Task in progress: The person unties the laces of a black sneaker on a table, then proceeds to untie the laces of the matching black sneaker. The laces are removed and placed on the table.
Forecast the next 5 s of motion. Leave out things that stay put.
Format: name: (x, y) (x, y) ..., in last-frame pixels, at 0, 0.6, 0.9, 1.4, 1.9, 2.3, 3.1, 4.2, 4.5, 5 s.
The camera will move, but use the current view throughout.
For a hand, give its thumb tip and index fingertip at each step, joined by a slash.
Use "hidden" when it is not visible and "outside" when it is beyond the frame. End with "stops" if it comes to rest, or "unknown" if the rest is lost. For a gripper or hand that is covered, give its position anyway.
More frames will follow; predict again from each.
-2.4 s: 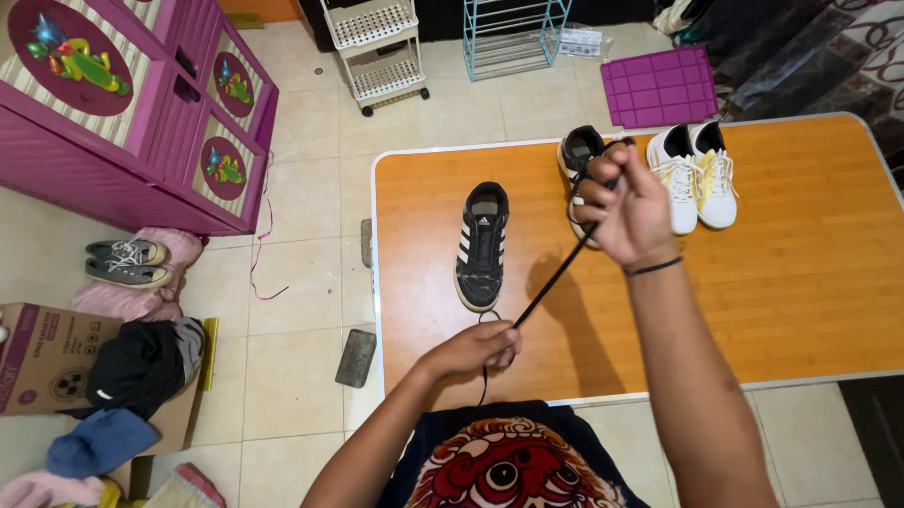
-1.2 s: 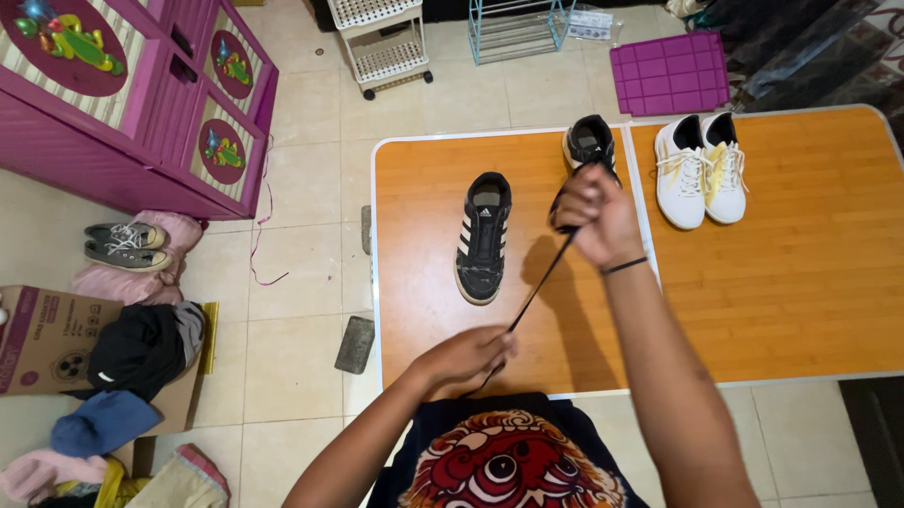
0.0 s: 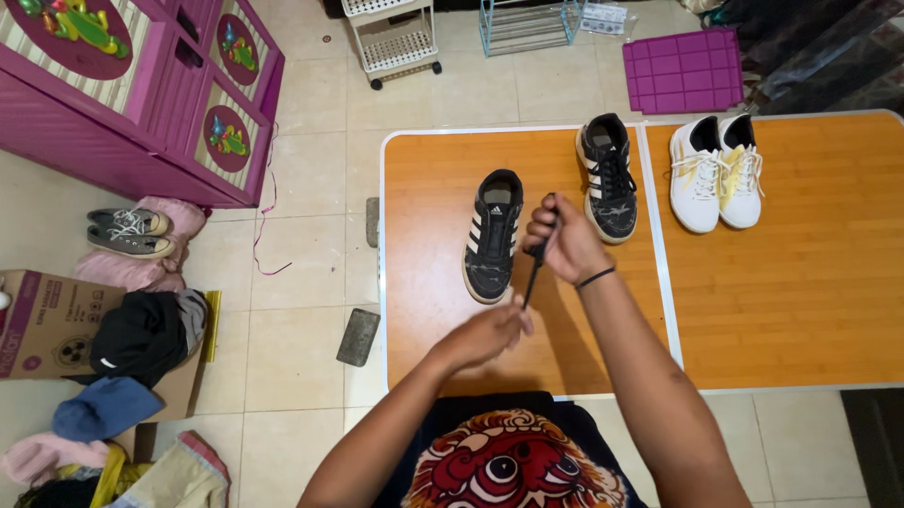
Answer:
black shoelace: (538, 254) (510, 290) (520, 260) (504, 308) (505, 303) (493, 328) (493, 322) (507, 296) stops
left hand: (521, 318)/(527, 332) (499, 247)/(499, 254) (515, 287)/(520, 288) (501, 320)/(505, 276) (495, 299)/(495, 299) (482, 300)/(483, 299) (488, 303)/(486, 308) (491, 224)/(496, 214) (492, 232)/(492, 228) (489, 227)/(483, 223)
right hand: (556, 190)/(549, 207) (511, 255)/(501, 293) (522, 242)/(507, 255) (510, 258)/(520, 312) (515, 284)/(498, 280) (487, 317)/(481, 326) (482, 329)/(481, 338) (486, 302)/(500, 294) (485, 299)/(497, 278) (486, 300)/(500, 279)

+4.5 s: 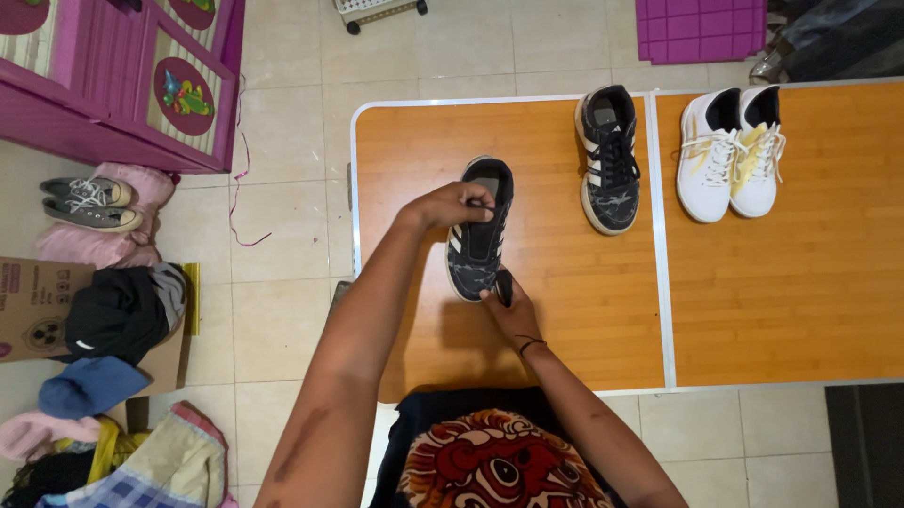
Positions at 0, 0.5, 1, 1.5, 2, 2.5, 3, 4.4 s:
black sneaker with white stripes: (479, 233) (476, 236) (476, 235) (474, 232) (471, 231) (410, 169) (393, 156) (389, 152)
black shoelace: (504, 288) (505, 288) (505, 287) (502, 290) (493, 285) (436, 220) (435, 221) (451, 295)
left hand: (491, 219)/(491, 212) (488, 210)/(481, 203) (498, 213)/(486, 209) (488, 214)/(475, 207) (498, 209)/(486, 203) (427, 142)/(421, 138) (413, 118)/(400, 108) (431, 311)/(439, 290)
right hand: (483, 292)/(497, 265) (484, 292)/(500, 265) (484, 293)/(497, 266) (476, 302)/(504, 269) (460, 303)/(497, 258) (407, 239)/(442, 195) (420, 232)/(425, 214) (475, 243)/(461, 251)

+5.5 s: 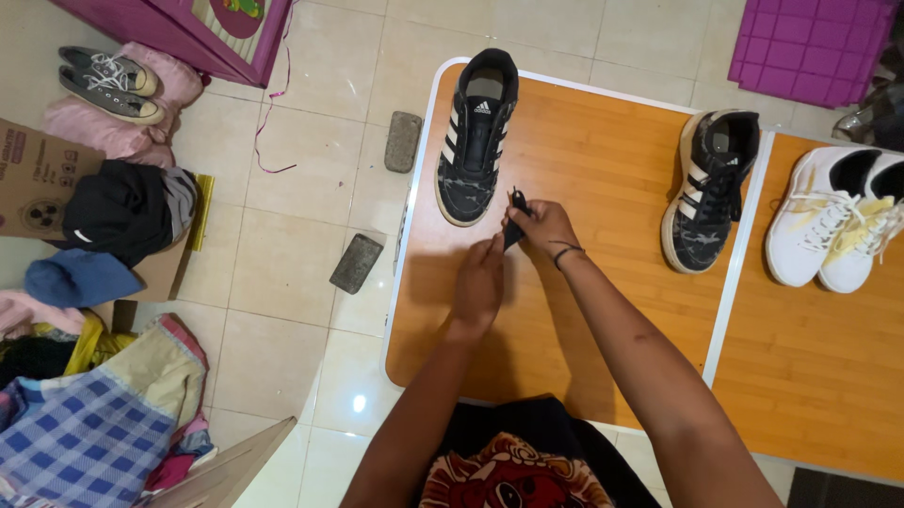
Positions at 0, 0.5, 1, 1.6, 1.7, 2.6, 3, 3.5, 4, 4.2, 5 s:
black shoelace: (514, 223) (504, 208) stops
black sneaker with white stripes: (709, 190) (709, 190) (709, 190) (709, 190) (709, 190) (709, 190) (709, 190) (720, 183) (644, 247) (615, 266) (629, 291)
black shoelace: (720, 190) (720, 190) (720, 190) (720, 190) (720, 190) (720, 190) (720, 190) (720, 190) (720, 190) (720, 190) (604, 264)
left hand: (497, 256)/(502, 233) (491, 245)/(484, 223) (501, 247)/(489, 226) (495, 250)/(484, 231) (477, 273)/(466, 257) (515, 377)/(510, 350) (658, 306)/(651, 271) (703, 250)/(681, 217) (654, 316)/(626, 278) (619, 331)/(591, 295) (638, 265)/(637, 261)
right hand: (511, 211)/(511, 219) (503, 182)/(524, 174) (517, 205)/(523, 214) (528, 194)/(526, 199) (541, 213)/(539, 209) (608, 386)/(642, 358) (708, 303)/(750, 280) (709, 272)/(753, 237) (638, 326)/(674, 293) (604, 347)/(637, 313) (630, 298)/(636, 295)

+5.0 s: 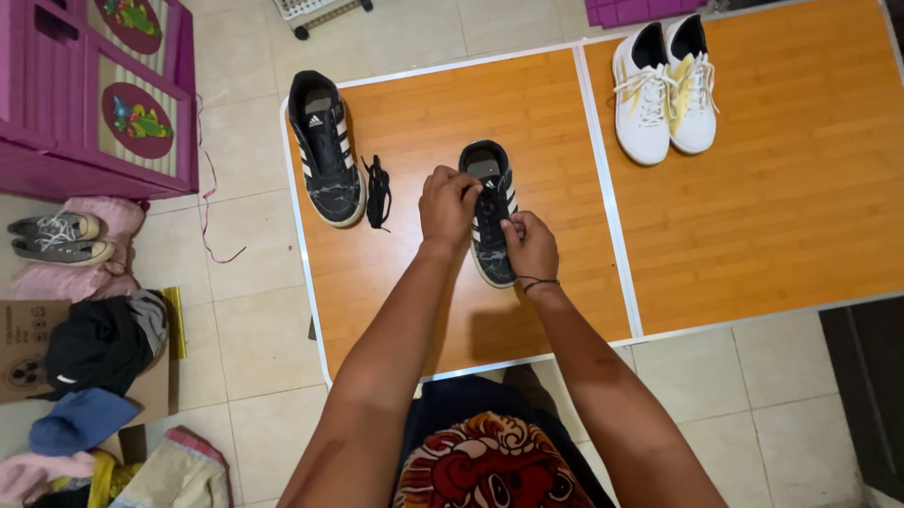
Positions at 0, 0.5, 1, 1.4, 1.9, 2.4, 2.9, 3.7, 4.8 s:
black shoelace: (489, 209) (496, 211) (493, 211) (498, 210) (534, 250) (509, 253) (499, 211) (489, 211) (489, 207)
left hand: (478, 188)/(477, 185) (479, 184)/(467, 186) (482, 207)/(484, 186) (479, 201)/(479, 189) (474, 203)/(473, 174) (481, 207)/(477, 198) (493, 200)/(481, 200) (491, 201)/(482, 201) (479, 205)/(481, 180)
right hand: (503, 222)/(512, 219) (528, 206)/(539, 197) (494, 209)/(504, 204) (505, 221)/(513, 222) (607, 323)/(612, 330) (549, 337)/(552, 326) (506, 241)/(504, 217) (489, 207)/(494, 196) (488, 212)/(494, 192)

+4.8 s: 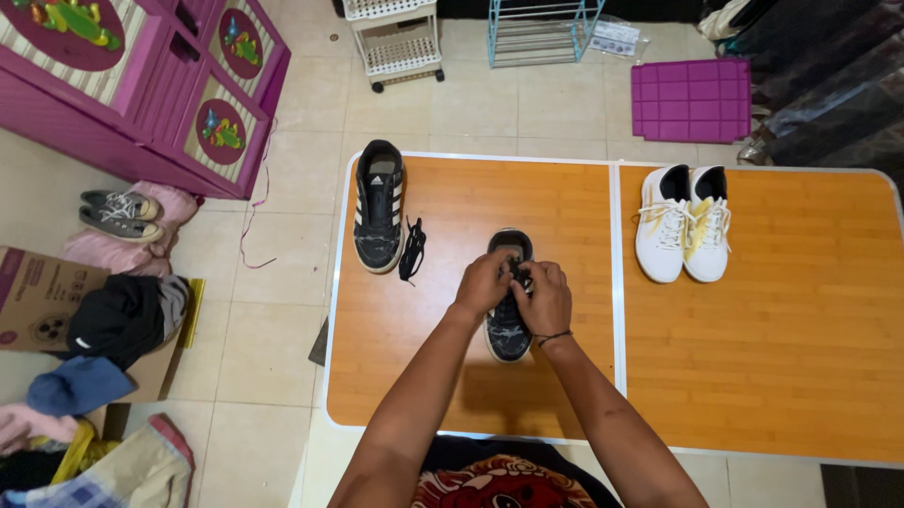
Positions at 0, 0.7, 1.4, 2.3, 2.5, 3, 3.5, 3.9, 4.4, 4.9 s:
black shoelace: (514, 278) (511, 280) (521, 283) (520, 268) (524, 263) (525, 263) (526, 266) (519, 269) (513, 271) (506, 274)
left hand: (507, 276)/(513, 254) (508, 283)/(502, 265) (517, 267)/(506, 270) (514, 261)/(508, 263) (539, 243)/(537, 246) (495, 243)/(496, 231) (498, 280)/(501, 276) (496, 288)/(501, 278) (491, 278)/(484, 279) (476, 278)/(481, 282)
right hand: (514, 284)/(523, 268) (516, 281)/(525, 274) (532, 251)/(539, 227) (510, 302)/(518, 274) (509, 302)/(514, 268) (539, 277)/(558, 242) (508, 300)/(530, 270) stops

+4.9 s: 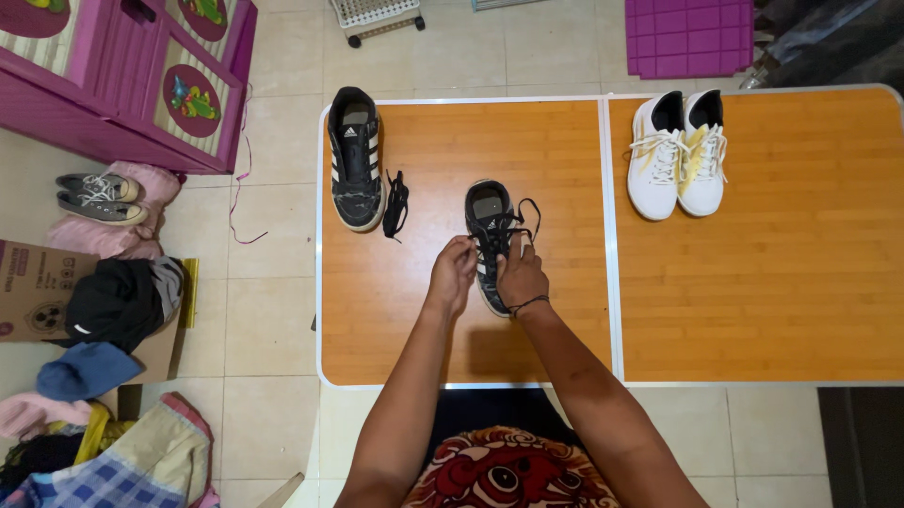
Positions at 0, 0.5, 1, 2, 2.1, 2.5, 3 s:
black shoelace: (497, 233) (494, 233) (474, 242) (514, 229) stops
left hand: (467, 239)/(473, 242) (453, 245)/(469, 248) (405, 255)/(412, 250) (510, 224)/(499, 227) (509, 219)/(500, 220) (501, 217)/(502, 214) (504, 227)/(510, 215)
right hand: (499, 259)/(520, 231) (503, 259)/(523, 228) (506, 258)/(526, 227) (517, 234)/(517, 235) (515, 237)/(515, 239) (516, 232)/(514, 229) (530, 229)/(526, 238)

